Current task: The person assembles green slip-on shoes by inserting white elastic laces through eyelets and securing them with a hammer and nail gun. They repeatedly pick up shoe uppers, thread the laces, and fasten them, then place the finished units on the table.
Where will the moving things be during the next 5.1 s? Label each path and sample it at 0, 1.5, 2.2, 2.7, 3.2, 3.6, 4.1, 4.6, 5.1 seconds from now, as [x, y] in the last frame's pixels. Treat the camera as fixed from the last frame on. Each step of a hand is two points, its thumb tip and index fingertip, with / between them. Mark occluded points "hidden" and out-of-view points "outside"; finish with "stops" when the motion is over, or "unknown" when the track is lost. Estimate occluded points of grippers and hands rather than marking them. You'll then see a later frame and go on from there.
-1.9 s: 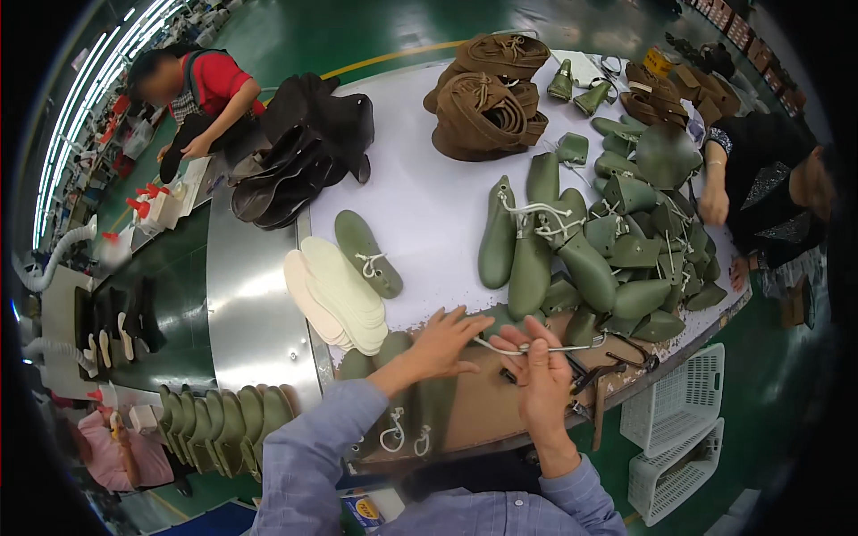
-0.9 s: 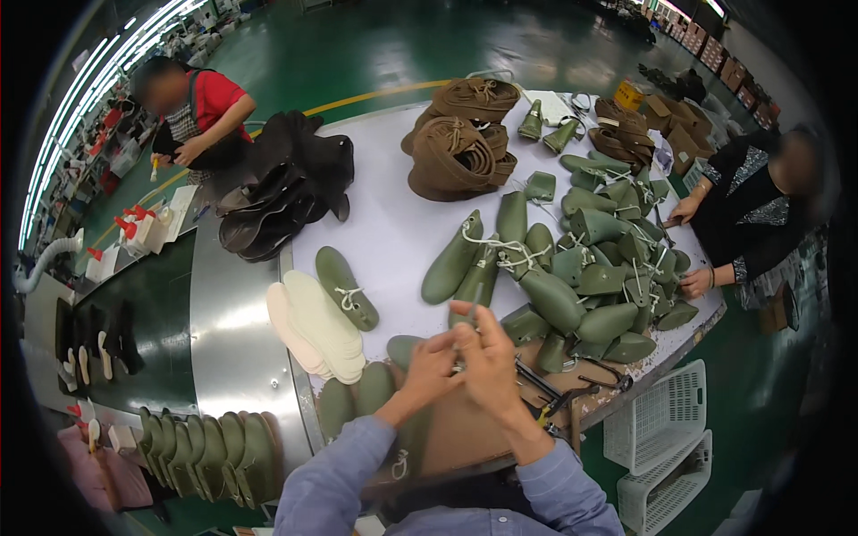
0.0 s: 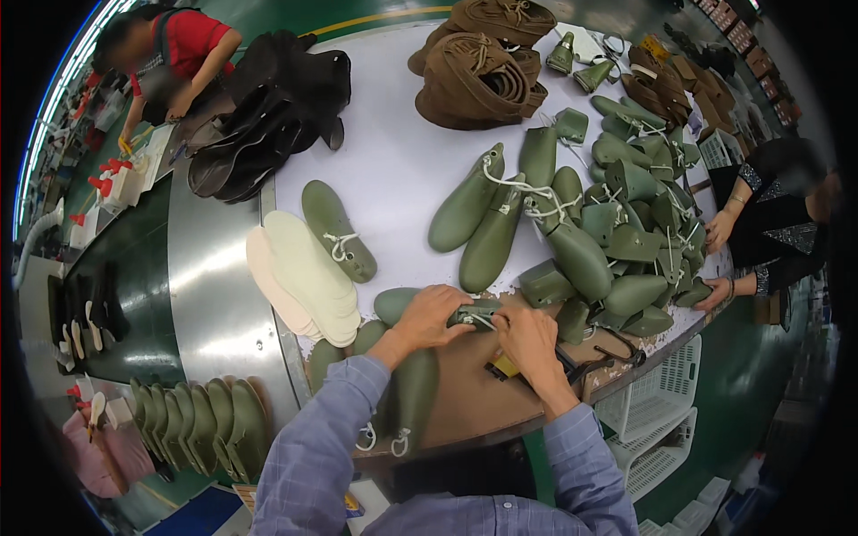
wooden-handled hammer: [585, 375] [514, 344] [600, 387] [605, 380] [616, 358] [616, 358] [601, 386] [529, 302] [563, 386]
blue-green shoe last with white cord: [436, 310] [426, 311] [398, 242] [353, 199] stops
olive shoe last with white cord: [465, 201] [465, 201] [465, 201] [486, 181] [418, 159] [409, 158] stops
olive shoe last with white cord: [492, 237] [492, 237] [492, 237] [491, 238] [433, 196] [420, 206] stops
green shoe last with white cord: [579, 257] [579, 257] [579, 257] [579, 257] [521, 228] [494, 209] [442, 288] [419, 289] [390, 278]
left hand: [468, 327]/[469, 301] [457, 331]/[463, 304] [392, 264]/[413, 248] [507, 243]/[483, 197] [439, 231]/[417, 199] [491, 220]/[472, 230] [457, 302]/[457, 269] [460, 300]/[460, 273] [403, 285]/[405, 261]
right hand: [495, 319]/[498, 322] [510, 357]/[525, 332] [594, 401]/[607, 387] [592, 384]/[611, 369] [548, 280]/[560, 258] [512, 266]/[526, 245] [583, 400]/[598, 387] [535, 345]/[550, 315] [553, 401]/[565, 382]

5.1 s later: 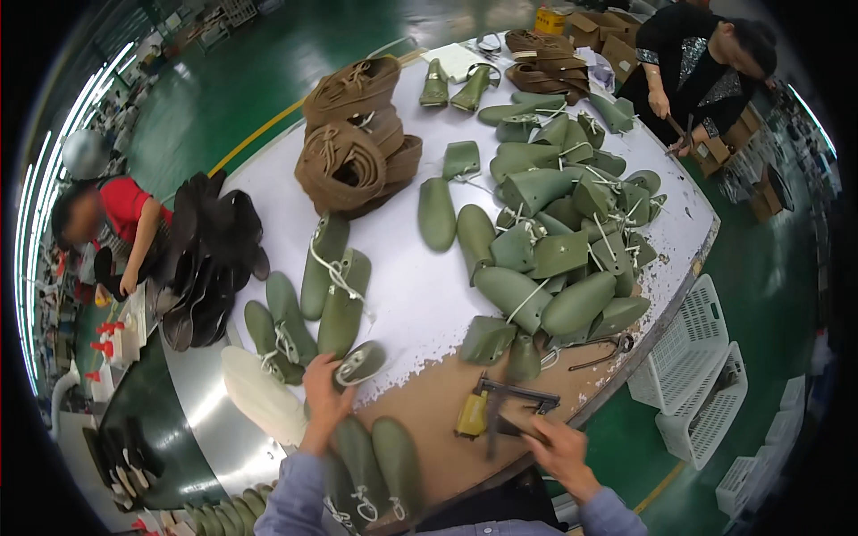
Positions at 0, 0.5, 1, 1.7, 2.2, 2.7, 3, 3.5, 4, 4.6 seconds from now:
wooden-handled hammer: [526, 425] [584, 392] [586, 396] [586, 396] [586, 396] [586, 396] [586, 396] [586, 396] [586, 442] [538, 485]
green two-piece shoe last with white cord: [436, 213] [438, 202] [403, 359] [389, 401] [389, 405] [399, 408] [407, 412] [407, 406] [420, 416] [423, 418]
left hand: [351, 380]/[342, 361] [457, 207]/[429, 179] [428, 356]/[424, 334] [434, 413]/[425, 392] [458, 389]/[438, 356] [474, 506]/[476, 482] [475, 512]/[472, 503] [481, 488]/[477, 484] [493, 482]/[494, 481] [495, 481]/[494, 480]
right hand: [527, 439]/[530, 419] [575, 416]/[593, 396] [520, 363]/[526, 342] [419, 364]/[427, 350] [448, 377]/[442, 381] [477, 496]/[476, 493] [480, 509]/[482, 507] [561, 441]/[574, 426] [582, 471]/[582, 452] [538, 500]/[539, 490]

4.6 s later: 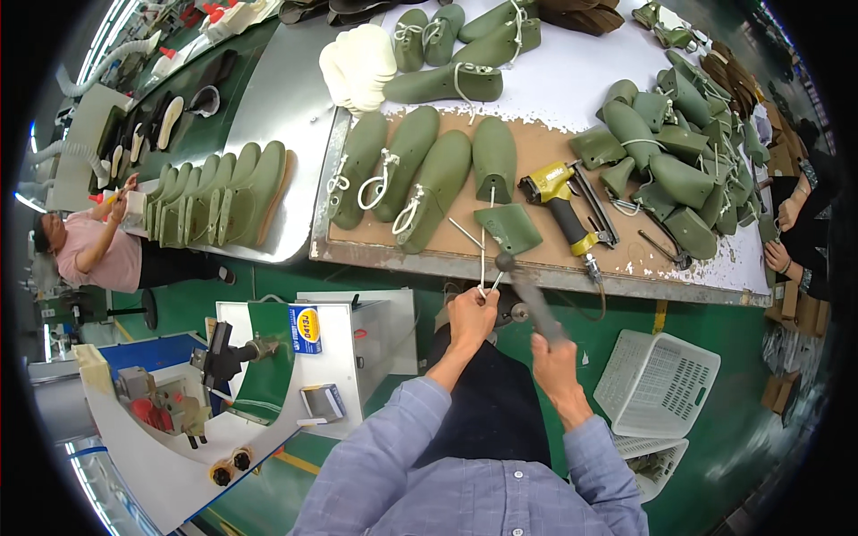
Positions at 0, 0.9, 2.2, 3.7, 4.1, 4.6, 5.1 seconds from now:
wooden-handled hammer: [540, 322] [529, 307] [634, 283] stops
green two-piece shoe last with white cord: [495, 166] [497, 164] [522, 138] [503, 95] [501, 104] stops
left hand: [496, 292]/[491, 297] [491, 289]/[487, 301] [535, 256]/[526, 214] [523, 137]/[525, 99] stops
right hand: [535, 332]/[539, 325] [529, 327]/[536, 325] [527, 209]/[520, 201] [561, 109]/[562, 107] [536, 118]/[543, 123] [545, 102]/[547, 107] [560, 128]/[557, 133]

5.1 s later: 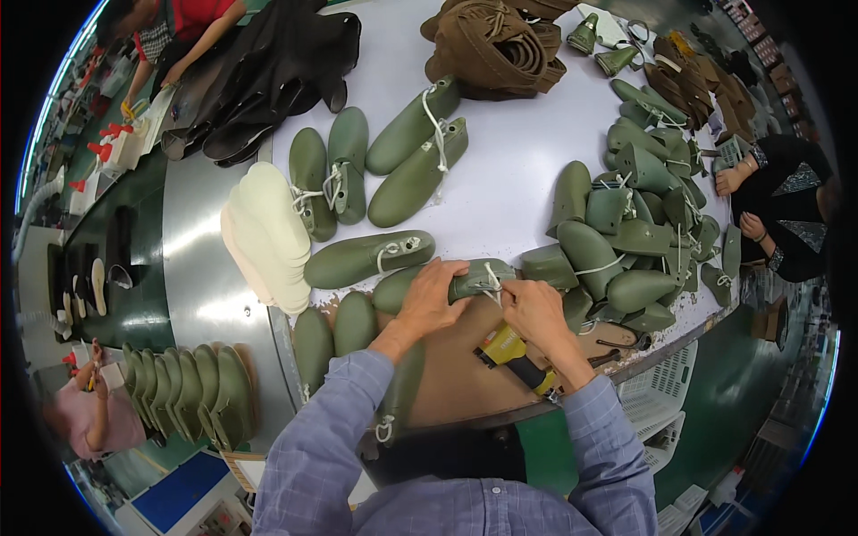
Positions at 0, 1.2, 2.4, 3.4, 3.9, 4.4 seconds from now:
wooden-handled hammer: [603, 359] [619, 351] [597, 398] hidden hidden hidden
green two-piece shoe last with white cord: [444, 284] [438, 281] [398, 280] [380, 278] stops
blue-green two-piece shoe last with white cord: hidden hidden hidden hidden [608, 255] [592, 238]
left hand: [465, 298]/[464, 263] [462, 294]/[455, 259] [406, 289]/[410, 262] [611, 313]/[600, 297] [481, 378]/[476, 353] [494, 338]/[491, 306]
right hand: [508, 295]/[505, 294] [596, 375]/[621, 352] [592, 408]/[610, 396] [633, 338]/[632, 328] [653, 303]/[656, 292] [579, 191]/[603, 197]

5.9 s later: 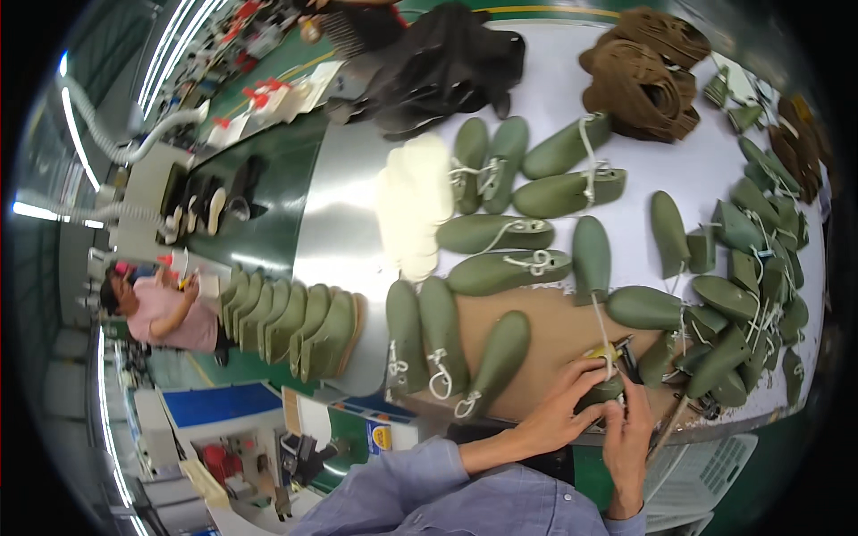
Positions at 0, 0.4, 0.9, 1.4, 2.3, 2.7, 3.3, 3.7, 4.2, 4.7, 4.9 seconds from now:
wooden-handled hammer: [669, 423] [669, 423] [669, 423] [669, 423] [669, 423] [669, 423] [669, 423] [678, 418] [565, 473] [557, 463] [565, 460]
blue-green two-piece shoe last with white cord: [591, 260] [585, 266] [548, 342] [514, 383] [512, 381] [512, 369] [509, 350] [511, 341] stops
olive shoe last with knotted cord: [495, 362] [501, 353] [420, 350] stops
left hand: [600, 409]/[609, 369] [516, 393]/[527, 363] [517, 393]/[525, 341] [516, 423]/[509, 393] [534, 413]/[533, 399] [523, 472]/[529, 464] [521, 450]/[522, 442] [531, 435]/[528, 430] [542, 431]/[540, 433] stops
right hand: [608, 401]/[619, 375] [597, 369]/[588, 376] [495, 448]/[499, 439] [411, 495]/[409, 483] [583, 468]/[586, 461] [537, 450]/[528, 453] [597, 461]/[604, 456] [656, 440]/[680, 426] [555, 487]/[568, 473] [556, 474]/[565, 469] [560, 470]/[569, 466]

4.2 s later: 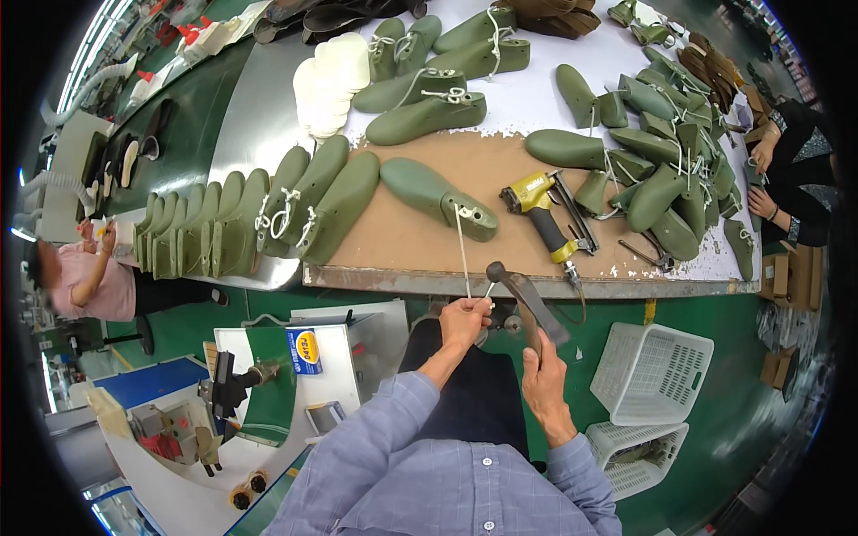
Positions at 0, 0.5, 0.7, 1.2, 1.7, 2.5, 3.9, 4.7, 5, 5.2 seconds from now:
wooden-handled hammer: [531, 323] [515, 326] [522, 323] [509, 325] [522, 314] [526, 310] [526, 318] [523, 315] [518, 329] [508, 332]
right hand: [523, 348]/[533, 331] [517, 344]/[526, 338] [520, 341]/[529, 337] [509, 342]/[522, 338] [520, 338]/[533, 337] [524, 339]/[535, 335] [518, 338]/[530, 339] [519, 335]/[533, 337] [515, 344]/[528, 346] [511, 347]/[523, 346]

